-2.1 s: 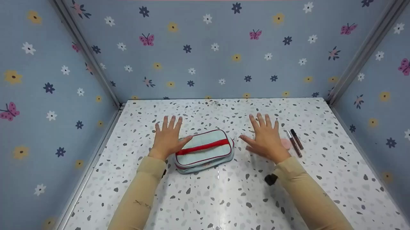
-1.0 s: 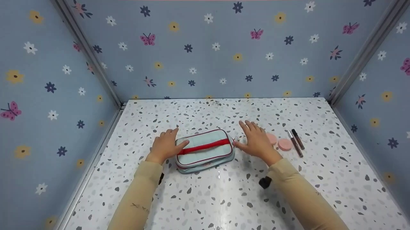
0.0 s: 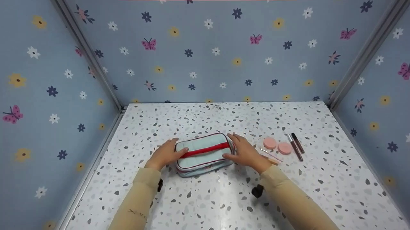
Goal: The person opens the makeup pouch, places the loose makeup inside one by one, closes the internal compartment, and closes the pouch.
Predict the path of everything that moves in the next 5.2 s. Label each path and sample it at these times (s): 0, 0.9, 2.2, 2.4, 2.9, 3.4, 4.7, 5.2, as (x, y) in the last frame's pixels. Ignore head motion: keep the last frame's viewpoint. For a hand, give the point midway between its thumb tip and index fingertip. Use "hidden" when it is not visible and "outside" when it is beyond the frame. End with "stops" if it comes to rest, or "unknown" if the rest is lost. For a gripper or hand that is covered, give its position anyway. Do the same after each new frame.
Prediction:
left hand: (178, 140) (179, 142) (183, 137) (179, 140) (181, 145) (182, 145) (176, 150) (175, 152)
right hand: (220, 141) (217, 149) (210, 154) (210, 154) (211, 152) stops

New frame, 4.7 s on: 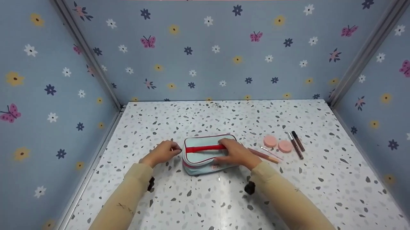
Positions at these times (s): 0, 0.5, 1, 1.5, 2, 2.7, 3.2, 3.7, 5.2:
left hand: (176, 148) (175, 150) (175, 152) (175, 154) (179, 156) (190, 160) (197, 160) (195, 156) (193, 147)

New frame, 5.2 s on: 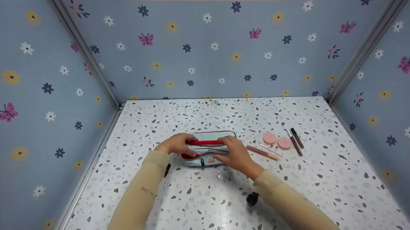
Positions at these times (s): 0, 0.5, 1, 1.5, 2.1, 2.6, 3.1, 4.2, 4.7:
right hand: (211, 145) (204, 151) (199, 155) (196, 155) (199, 156) (202, 154) (210, 155) (224, 152) (231, 150)

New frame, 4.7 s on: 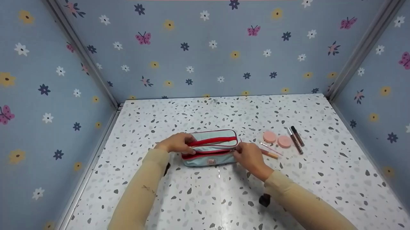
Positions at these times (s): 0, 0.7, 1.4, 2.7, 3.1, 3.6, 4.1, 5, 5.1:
left hand: (192, 145) (191, 147) (191, 148) (224, 141) (222, 151) (222, 152) stops
right hand: (231, 149) (238, 145) (239, 137) (240, 138) (240, 138) (239, 136) (235, 131) stops

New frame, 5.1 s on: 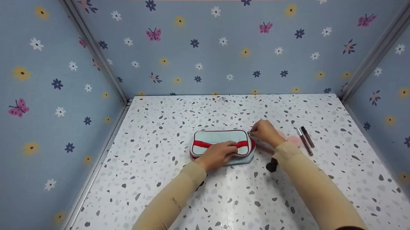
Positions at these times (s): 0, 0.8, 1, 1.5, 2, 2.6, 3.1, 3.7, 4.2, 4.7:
left hand: (233, 151) (233, 153) (233, 153) (231, 152) (217, 148) (206, 148) (204, 149) (201, 144) (200, 138) (197, 132)
right hand: (246, 131) (236, 125) (233, 125) (235, 125) (237, 131) (237, 142) (234, 148) (232, 145) (234, 142) (234, 135)

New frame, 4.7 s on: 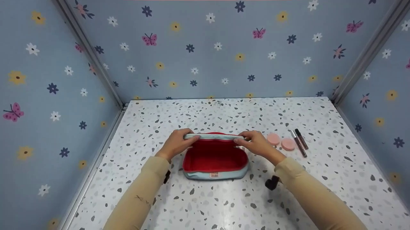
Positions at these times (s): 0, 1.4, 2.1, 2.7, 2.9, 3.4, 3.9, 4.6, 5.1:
left hand: (193, 135) (187, 128) (187, 133) stops
right hand: (230, 138) (234, 132) (236, 132) (249, 131) (252, 133) (258, 140) (261, 147) (261, 151) (260, 152)

